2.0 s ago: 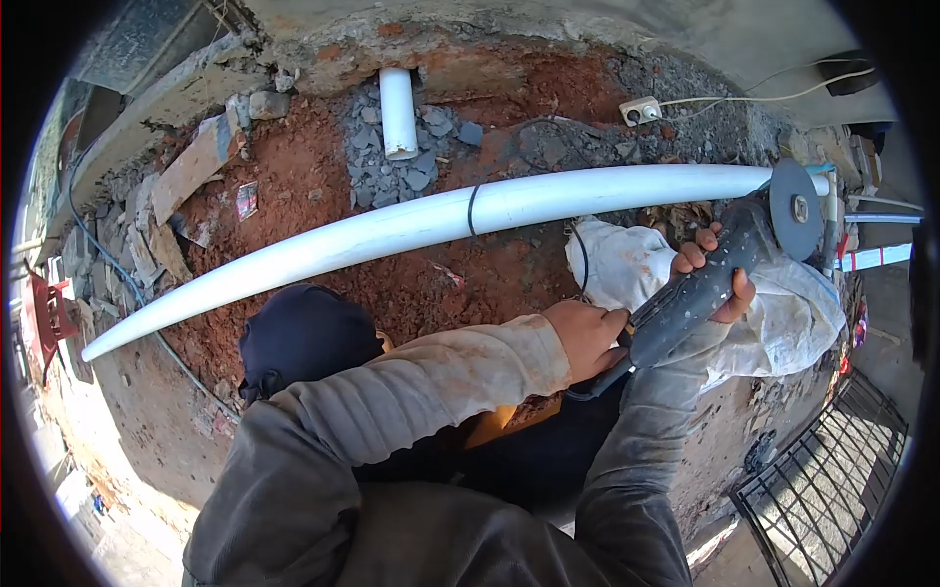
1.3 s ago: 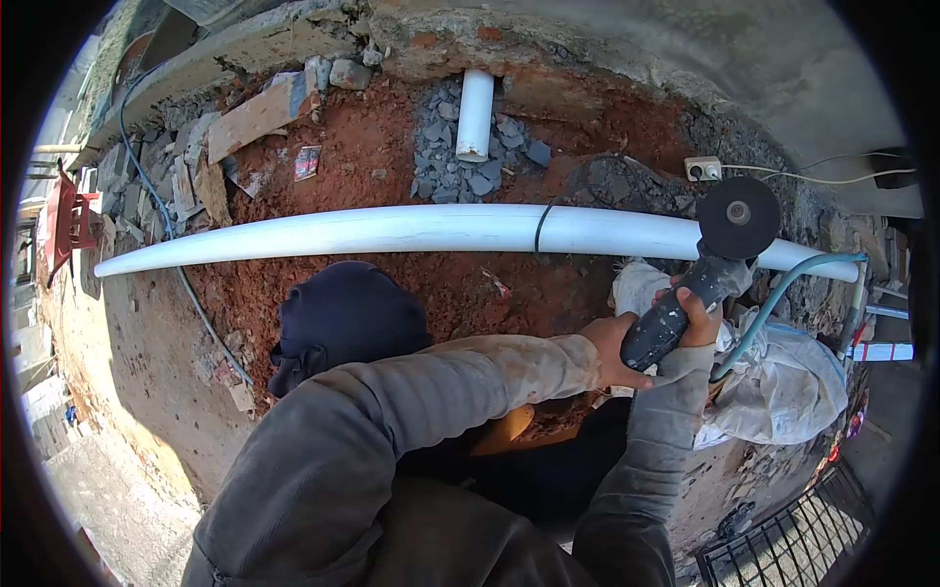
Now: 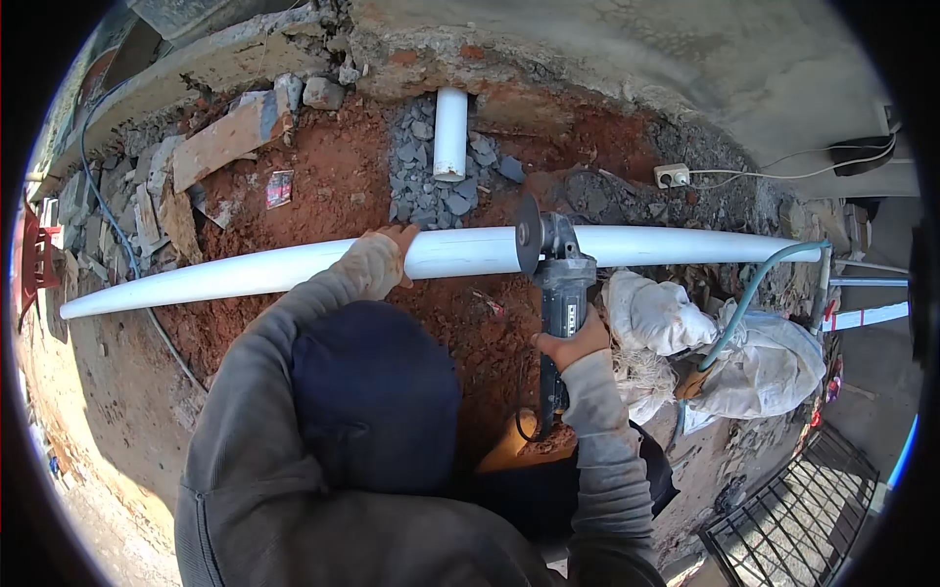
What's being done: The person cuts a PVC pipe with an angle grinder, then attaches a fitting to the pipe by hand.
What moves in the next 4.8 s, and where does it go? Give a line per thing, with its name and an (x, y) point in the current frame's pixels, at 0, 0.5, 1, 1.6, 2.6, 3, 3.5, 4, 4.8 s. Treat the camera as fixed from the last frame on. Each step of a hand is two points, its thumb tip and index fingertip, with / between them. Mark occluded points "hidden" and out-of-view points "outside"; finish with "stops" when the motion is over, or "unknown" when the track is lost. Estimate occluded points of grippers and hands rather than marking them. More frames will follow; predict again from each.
grey angle grinder: (562, 293) (520, 279) (498, 264) (500, 265) (501, 266) (500, 268) (498, 272) stops
long white PVC pipe: (419, 255) (375, 249) (360, 251) (358, 250) (360, 251) (357, 251) (355, 250) stops
left hand: (407, 286)/(413, 229) (400, 271)/(409, 219) stops
right hand: (539, 333)/(572, 306) (492, 324)/(524, 300) (475, 309)/(508, 286) (478, 309)/(506, 286) (477, 309)/(512, 283) (476, 309)/(513, 281) (474, 313)/(509, 291) stops

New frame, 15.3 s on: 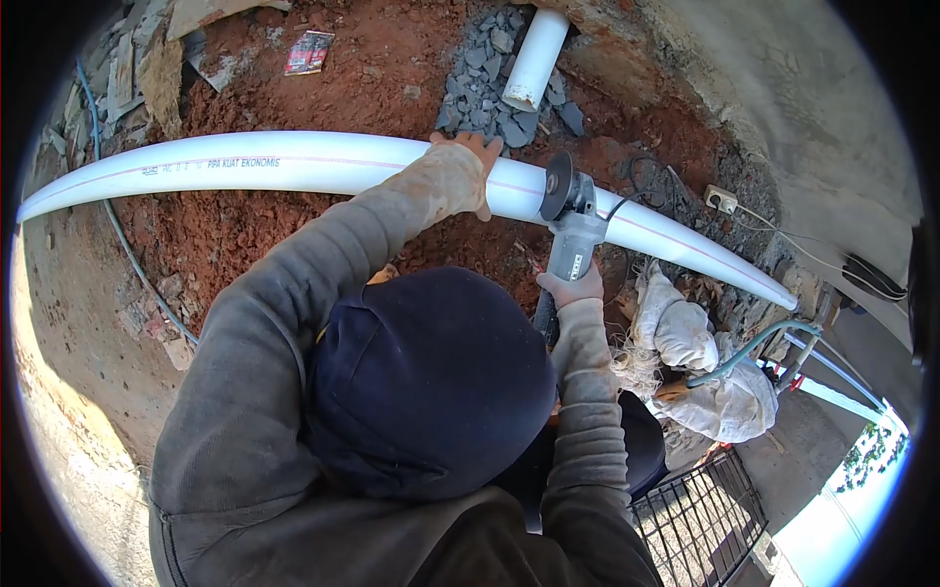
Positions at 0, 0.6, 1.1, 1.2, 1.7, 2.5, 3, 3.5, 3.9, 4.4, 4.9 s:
grey angle grinder: (573, 239) (573, 238) (573, 239) (572, 239) (571, 238) (624, 259) (624, 257) (610, 257) (599, 252) (589, 244) (568, 257)
long white PVC pipe: (379, 163) (380, 164) (383, 166) (384, 166) (385, 169) (407, 177) (388, 163) (384, 157) (378, 136) (370, 133) (354, 130)
left hand: (479, 211)/(494, 145) (472, 214)/(487, 154) (469, 211)/(485, 155) (468, 210)/(486, 153) (468, 204)/(489, 151) (464, 215)/(512, 174) (460, 200)/(506, 170) (476, 202)/(515, 158) (471, 176)/(500, 129) (464, 178)/(487, 153) (463, 179)/(487, 155)
right hand: (540, 275)/(571, 255) (539, 275)/(570, 255) (537, 279)/(570, 257) (538, 279)/(569, 257) (537, 276)/(567, 256) (588, 282)/(614, 267) (585, 288)/(611, 267) (573, 289)/(601, 267) (565, 286)/(592, 263) (553, 278)/(581, 256) (536, 291)/(565, 266)

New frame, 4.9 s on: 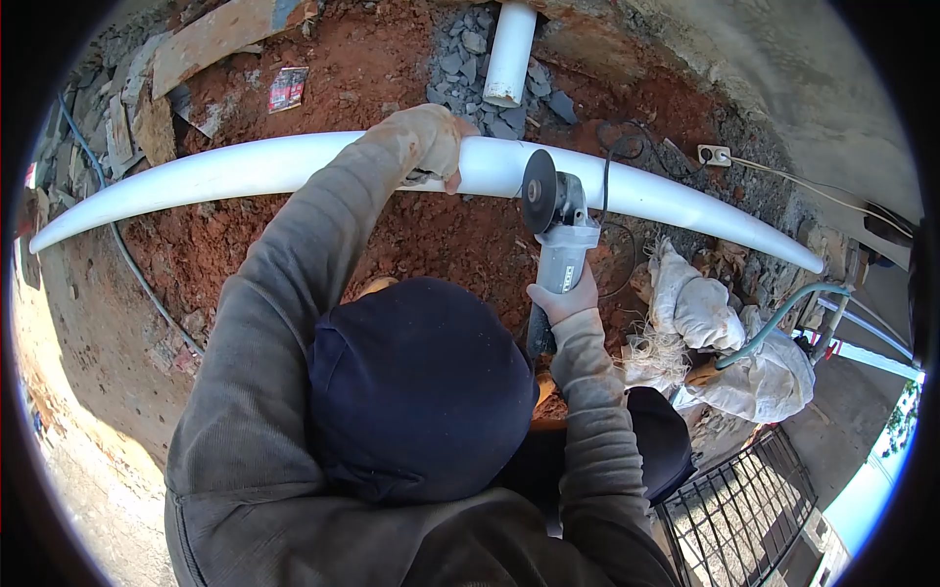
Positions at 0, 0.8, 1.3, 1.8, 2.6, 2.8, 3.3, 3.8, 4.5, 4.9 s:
grey angle grinder: (561, 247) (562, 248) (559, 248) (557, 248) (554, 245) (554, 245) (553, 244) (551, 243) (680, 260) (787, 291)
long white PVC pipe: (331, 156) (329, 157) (332, 157) (331, 158) (328, 163) (327, 163) (324, 168) (317, 173) (296, 208) (294, 156)
left hand: (441, 185)/(466, 157) (442, 185)/(463, 159) (443, 187)/(463, 161) (445, 188)/(461, 164) (442, 196)/(461, 164) (443, 199)/(470, 162) (457, 192)/(478, 162) (440, 207)/(460, 171) (428, 236)/(447, 180) (698, 370)/(713, 299)
right hand: (532, 287)/(561, 257) (531, 286)/(563, 257) (528, 285)/(560, 257) (526, 286)/(557, 257) (525, 284)/(556, 257) (525, 283)/(556, 257) (525, 282)/(556, 255) (524, 282)/(553, 258) (639, 294)/(657, 264) (772, 307)/(767, 275)

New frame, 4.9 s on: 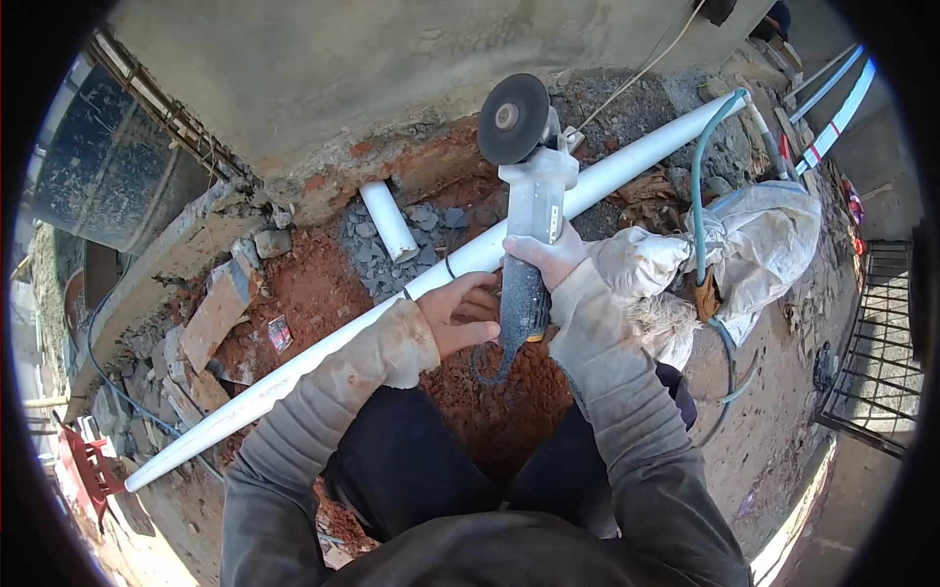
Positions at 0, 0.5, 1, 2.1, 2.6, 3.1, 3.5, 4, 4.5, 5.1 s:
grey angle grinder: (532, 213) (611, 196) (625, 193) (637, 196) (587, 205) (546, 203) (541, 215) (564, 216) (469, 236) (476, 229)
left hand: (488, 334)/(486, 281) (575, 321)/(570, 246) (581, 313)/(584, 241) (603, 400)/(618, 392) (509, 278)/(506, 247) (568, 308)/(547, 268) (556, 295)/(523, 291) (567, 292)/(541, 264) (515, 254)/(501, 246) (514, 242)/(486, 229)
right hand: (509, 243)/(516, 222) (585, 198)/(585, 194) (594, 197)/(596, 193) (639, 193)/(615, 187) (636, 224)/(552, 219) (555, 219)/(525, 225) (517, 253)/(528, 231) (538, 257)/(558, 226) (504, 293)/(503, 240) (538, 252)/(532, 236)

